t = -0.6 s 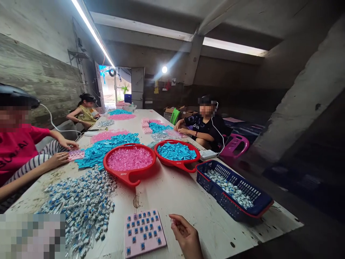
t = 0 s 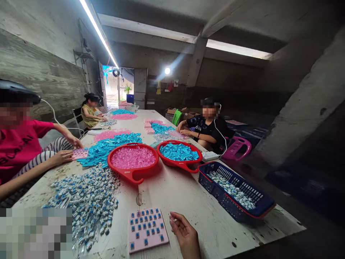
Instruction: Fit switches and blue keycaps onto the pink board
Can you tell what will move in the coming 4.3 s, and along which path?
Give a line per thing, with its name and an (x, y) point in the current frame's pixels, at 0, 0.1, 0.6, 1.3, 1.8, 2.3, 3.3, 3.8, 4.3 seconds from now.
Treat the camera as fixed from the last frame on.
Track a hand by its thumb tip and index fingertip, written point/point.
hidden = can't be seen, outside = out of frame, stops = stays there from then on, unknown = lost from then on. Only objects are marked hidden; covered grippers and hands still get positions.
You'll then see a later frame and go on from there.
pink switch board: (147, 229) (147, 229) (150, 228) (147, 231) (152, 229) (151, 228) hidden hidden (155, 230)
right hand: (171, 219)/(170, 214) (170, 220)/(168, 215) (201, 193)/(194, 191) (144, 216)/(139, 214) (143, 217)/(142, 212) (137, 223)/(142, 212) (141, 223)/(144, 215) (128, 211)/(132, 204) (132, 212)/(134, 208)

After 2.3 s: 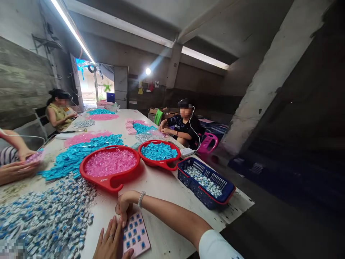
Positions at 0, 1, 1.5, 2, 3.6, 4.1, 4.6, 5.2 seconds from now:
pink switch board: (133, 236) hidden hidden (137, 237) (134, 236) (133, 238) (133, 241) (131, 243)
right hand: (116, 236)/(121, 222) (121, 235)/(124, 225) (105, 224)/(111, 215) (111, 225)/(113, 220) (126, 225)/(125, 220) (126, 227)/(124, 221) (126, 226)/(125, 220) (124, 230)/(120, 227)

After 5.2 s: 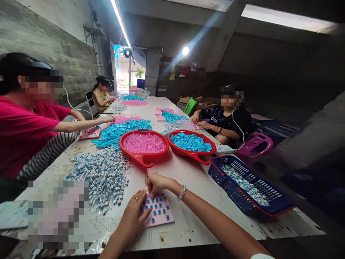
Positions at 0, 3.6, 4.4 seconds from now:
pink switch board: (156, 210) (162, 212) (162, 214)
left hand: (146, 208)/(146, 192) (148, 205)/(149, 198) (149, 206)/(150, 198)
right hand: (153, 198)/(150, 195) (188, 138)/(188, 142) (155, 199)/(155, 199)

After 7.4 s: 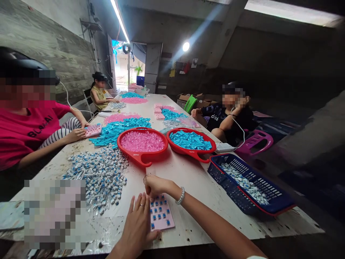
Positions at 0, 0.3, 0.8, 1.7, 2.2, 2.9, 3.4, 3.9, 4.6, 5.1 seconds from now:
pink switch board: (158, 214) (155, 214) (160, 218) (159, 213) (158, 209) (160, 210) (171, 208) (162, 201) (166, 208) (165, 217)
left hand: (155, 230)/(150, 198) (142, 229)/(139, 198) (146, 212)/(143, 196) (145, 209)/(147, 196) (148, 209)/(148, 196) (153, 212)/(152, 197) (155, 211)/(153, 198) (152, 216)/(153, 198) (146, 199)/(145, 185) (145, 213)/(141, 192)
right hand: (152, 201)/(148, 198) (156, 197)/(151, 194) (163, 199)/(158, 200) (165, 198)/(162, 199) (166, 200)/(160, 197) (150, 204)/(150, 197) (151, 206)/(153, 199) (151, 206)/(152, 197) (151, 206)/(150, 197) (154, 198)/(151, 198)

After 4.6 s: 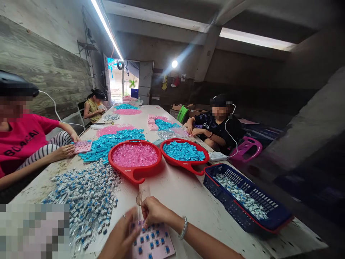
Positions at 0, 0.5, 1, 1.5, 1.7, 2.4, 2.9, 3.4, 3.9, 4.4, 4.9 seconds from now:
pink switch board: (151, 241) (152, 251) (150, 247) (147, 241) (143, 245) (144, 255) (147, 256) stops
translucent pink keycap: hidden hidden hidden hidden hidden hidden hidden (165, 222) (160, 237) (165, 254) (176, 214)
left hand: (138, 224)/(137, 205) (137, 241)/(133, 214) (142, 258)/(137, 221) outside/(138, 223) outside/(138, 222) outside/(135, 221) (135, 202)/(133, 192) (142, 206)/(144, 200) (158, 238)/(165, 228) (167, 255)/(172, 242) (131, 233)/(131, 224)
right hand: (144, 231)/(143, 220) (147, 220)/(144, 220) (145, 228)/(145, 221) (146, 230)/(146, 221) (146, 229)/(145, 221) (144, 203)/(142, 204) (151, 204)/(150, 205) (166, 220)/(164, 220) (165, 241)/(158, 237) (172, 258)/(156, 254) (173, 218)/(174, 212)

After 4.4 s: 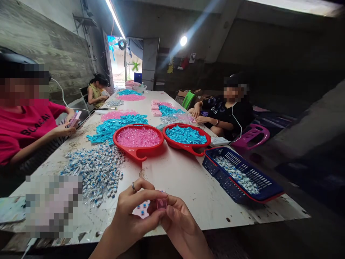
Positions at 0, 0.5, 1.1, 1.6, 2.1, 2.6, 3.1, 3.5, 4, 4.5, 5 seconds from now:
pink switch board: (143, 210) (143, 210) (148, 201) (149, 202) (148, 202) (150, 207) (152, 209) stops
translucent pink keycap: (161, 204) (174, 186) (174, 181) hidden hidden hidden hidden hidden hidden hidden hidden
left hand: (163, 206)/(168, 196) (135, 197)/(135, 191) (138, 200)/(139, 192) (136, 198)/(138, 191) (135, 196)/(137, 192) (135, 192)/(138, 190) (147, 189)/(147, 191) (147, 191)/(147, 187) unknown
right hand: (167, 206)/(154, 205) (172, 188)/(173, 184) (174, 181)/(173, 180) (148, 142)/(148, 141) (144, 144)/(146, 145) (148, 187)/(144, 186) (150, 195)/(146, 185) (150, 194)/(145, 186) (150, 191)/(146, 193) stops

